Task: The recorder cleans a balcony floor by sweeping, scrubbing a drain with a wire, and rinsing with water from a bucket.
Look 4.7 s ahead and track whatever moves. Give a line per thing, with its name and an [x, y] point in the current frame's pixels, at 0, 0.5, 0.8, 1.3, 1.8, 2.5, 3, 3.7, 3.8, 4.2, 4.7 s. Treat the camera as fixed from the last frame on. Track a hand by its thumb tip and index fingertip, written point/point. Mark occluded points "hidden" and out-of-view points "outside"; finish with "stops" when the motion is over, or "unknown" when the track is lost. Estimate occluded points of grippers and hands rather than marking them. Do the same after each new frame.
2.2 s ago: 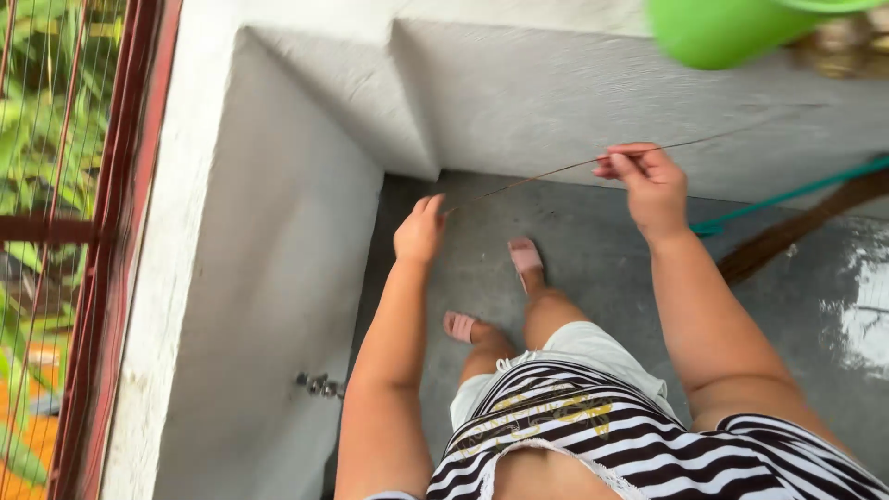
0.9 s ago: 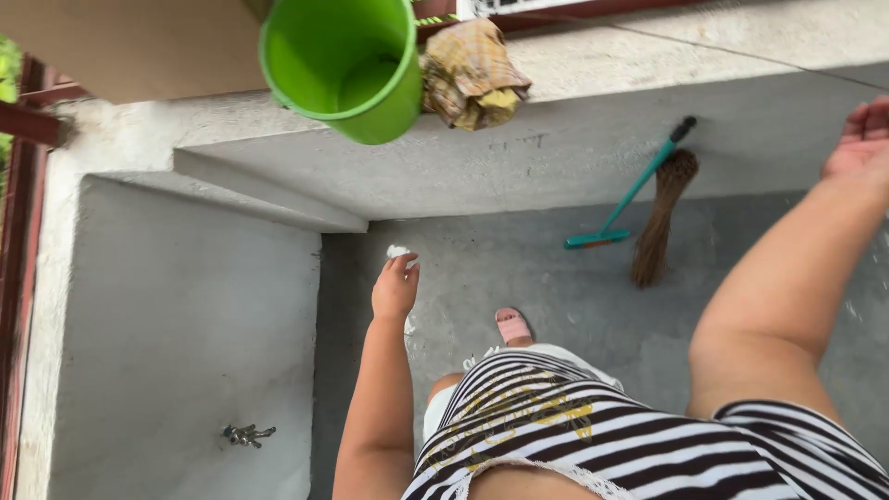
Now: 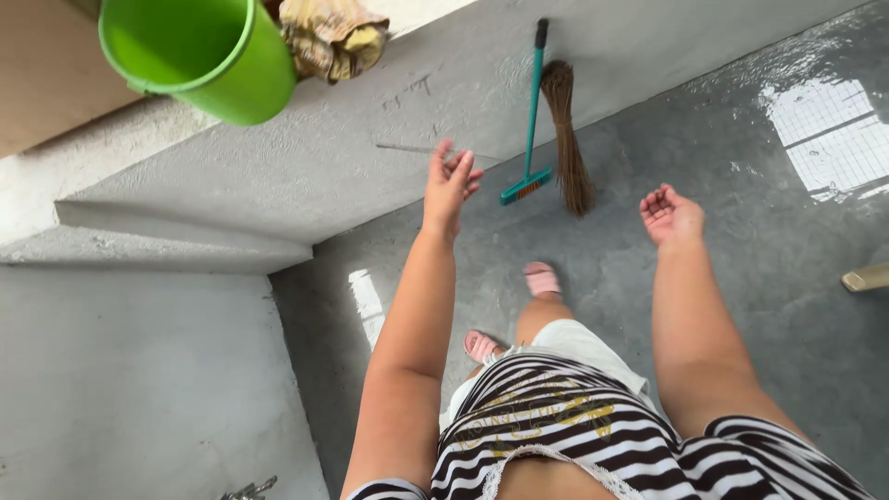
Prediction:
thin brown broom stick: [507, 161] [574, 159] [614, 156] [667, 195] [696, 173] [783, 153] [692, 119] [768, 95] [804, 95] [778, 89] [686, 89]
brown stick broom: [567, 139] [567, 139] [567, 139] [554, 121] [591, 77] [581, 73] [573, 84] [549, 64] [544, 62] [550, 52] [553, 40]
left hand: [470, 158]/[449, 140] [561, 156]/[562, 156] [568, 140]/[540, 127] [535, 117]/[507, 122] [572, 92]/[547, 97] [485, 65]/[473, 73] [489, 73]/[479, 81] [444, 68]/[429, 83] [443, 66]/[429, 80] [451, 58]/[438, 72] [450, 55]/[440, 69]
right hand: [671, 186]/[665, 184] [590, 181]/[595, 151] [610, 154]/[609, 150] [664, 195]/[663, 191] [693, 176]/[689, 162] [665, 132]/[648, 121] [608, 102]/[587, 95] [683, 89]/[664, 80] [693, 84]/[674, 77] [663, 83]/[647, 76] [589, 79]/[586, 78]

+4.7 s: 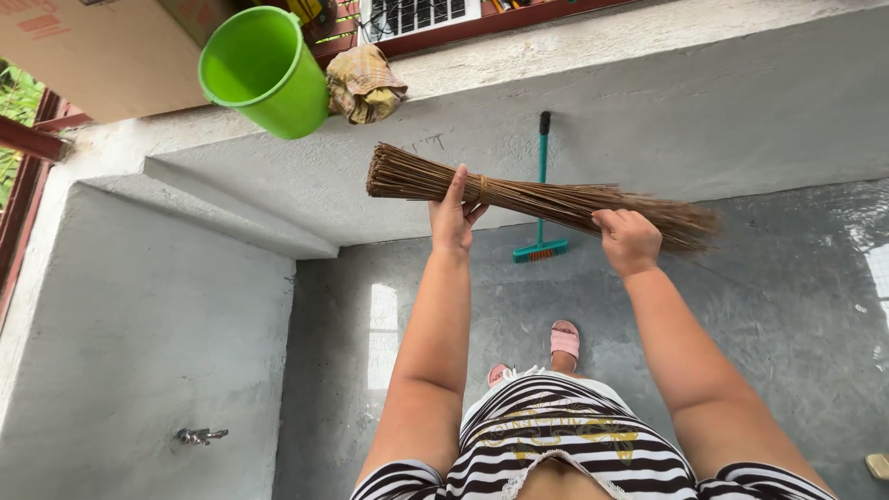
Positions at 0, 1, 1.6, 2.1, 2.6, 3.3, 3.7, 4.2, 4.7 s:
thin brown broom stick: [688, 258] [677, 239] [600, 221] hidden hidden hidden hidden hidden hidden
brown stick broom: [539, 199] [533, 193] [472, 213] [317, 264] [292, 288] [238, 213] [129, 178] [102, 155] [115, 159]
left hand: [462, 172]/[458, 175] [457, 168]/[455, 168] [409, 195]/[407, 196] [325, 244]/[311, 248] [259, 294]/[236, 289] [267, 321]/[243, 306] [245, 318]/[233, 310] [240, 322]/[235, 317] [244, 327]/[238, 323]
right hand: [597, 218]/[595, 216] [579, 203]/[578, 205] [525, 204]/[526, 203] [446, 277]/[440, 221] [371, 307]/[367, 275] [261, 229]/[258, 213] [111, 151]/[110, 142] [111, 154]/[111, 130] [160, 183]/[134, 142]

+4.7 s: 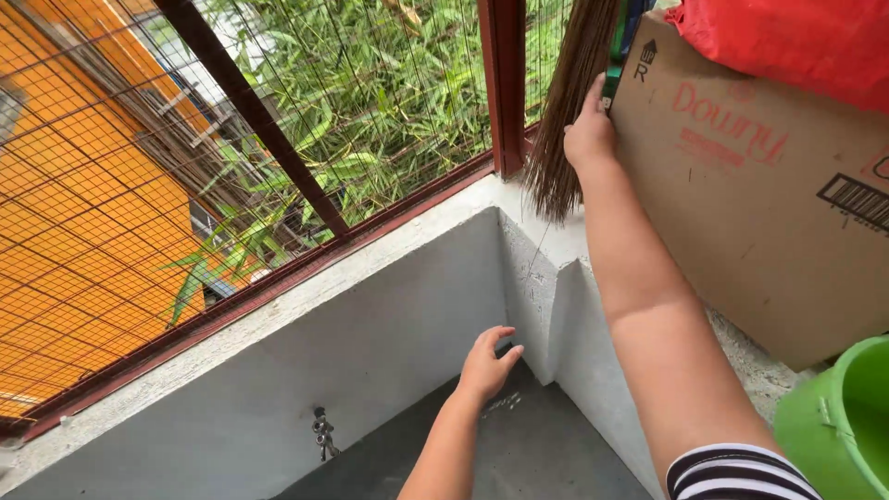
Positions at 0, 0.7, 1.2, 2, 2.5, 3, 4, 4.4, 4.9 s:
brown stick broom: [579, 76] [611, 104] hidden hidden hidden hidden hidden hidden hidden
green plastic bucket: [840, 431] [840, 431] [840, 431] [840, 431] outside outside [348, 456] [342, 416] [334, 385]
metal faucet handle: [325, 440] [325, 440] [325, 440] [325, 440] [325, 440] [325, 440] [325, 440] [262, 379] [286, 368]
left hand: [519, 350]/[509, 330] [527, 364]/[514, 339] [521, 391]/[509, 347] [493, 461]/[482, 419] outside outside [310, 390]/[302, 374] [317, 379]/[312, 366] [325, 375]/[328, 368]
right hand: [572, 127]/[608, 75] [558, 195]/[579, 152] [625, 376]/[654, 336] [767, 362]/[811, 327] unknown

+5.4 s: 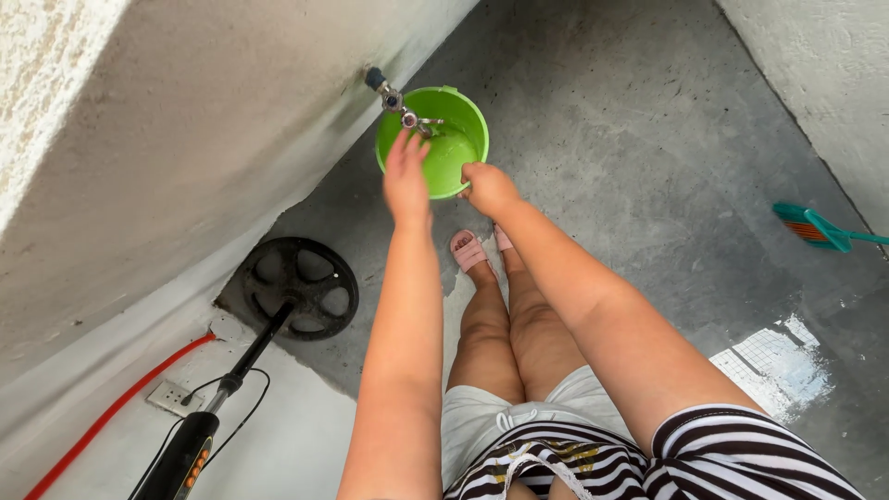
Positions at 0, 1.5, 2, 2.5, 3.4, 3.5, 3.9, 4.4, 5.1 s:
metal faucet handle: [410, 121] [410, 121] [410, 121] [410, 121] [410, 121] [410, 121] [433, 83] [422, 89] [397, 87]
left hand: [411, 146]/[401, 132] [403, 183]/[379, 161] [401, 174]/[371, 151] [393, 123]/[389, 116] [410, 135]/[390, 115] [439, 124]/[427, 101] [451, 78]/[441, 69] [438, 93]/[442, 69] [422, 94]/[426, 64]
right hand: [462, 193]/[466, 179] [469, 167]/[458, 149] [476, 168]/[474, 155] [473, 189]/[472, 177] [470, 174]/[476, 151] [470, 171]/[474, 151] [467, 163]/[465, 156] [462, 165]/[460, 162] [456, 161]/[455, 152]

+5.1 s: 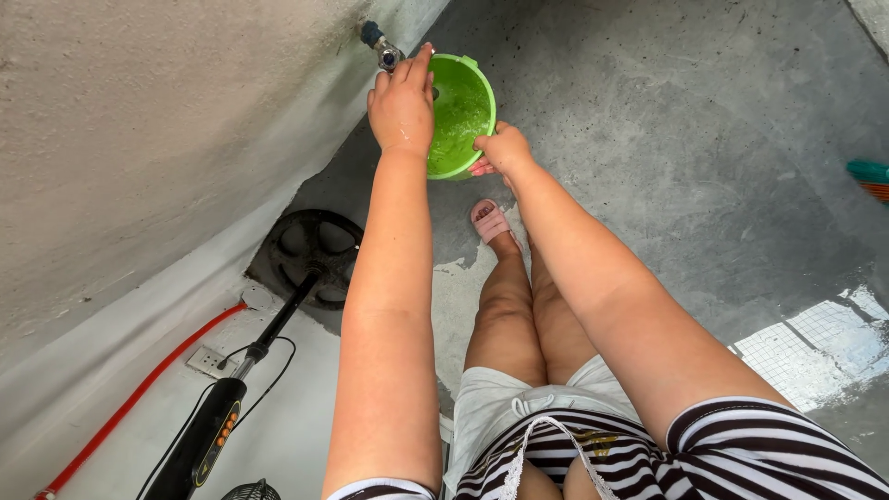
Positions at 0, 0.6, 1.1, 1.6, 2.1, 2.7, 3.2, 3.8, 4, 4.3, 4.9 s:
green plastic bucket: [447, 117] [461, 152] [586, 300] outside outside outside outside outside outside outside outside
metal faucet handle: [413, 72] [360, 223] stops
left hand: [428, 76]/[427, 44] [455, 134]/[442, 130] [529, 341]/[478, 313] outside/[660, 468] outside outside outside outside outside outside outside
right hand: [476, 142]/[476, 133] [503, 168]/[504, 147] [656, 308]/[656, 275] outside/[833, 497] outside outside outside outside outside outside outside

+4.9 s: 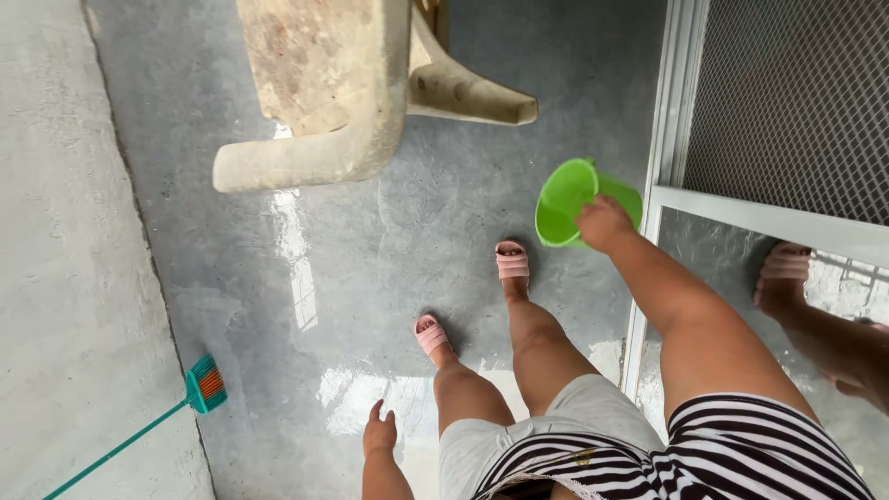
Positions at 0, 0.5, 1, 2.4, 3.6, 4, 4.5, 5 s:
green plastic bucket: [583, 204] [535, 237] [487, 253] [234, 410] outside outside outside outside
left hand: [392, 409]/[379, 395] [395, 409]/[383, 398] [371, 372]/[358, 359] [277, 442]/[234, 459] outside outside outside outside
right hand: [586, 231]/[586, 227] [504, 259]/[508, 256] [460, 283]/[461, 273] [258, 423]/[252, 409] [6, 447]/outside [33, 474]/[20, 477] outside/[19, 497] [34, 491]/[30, 474]

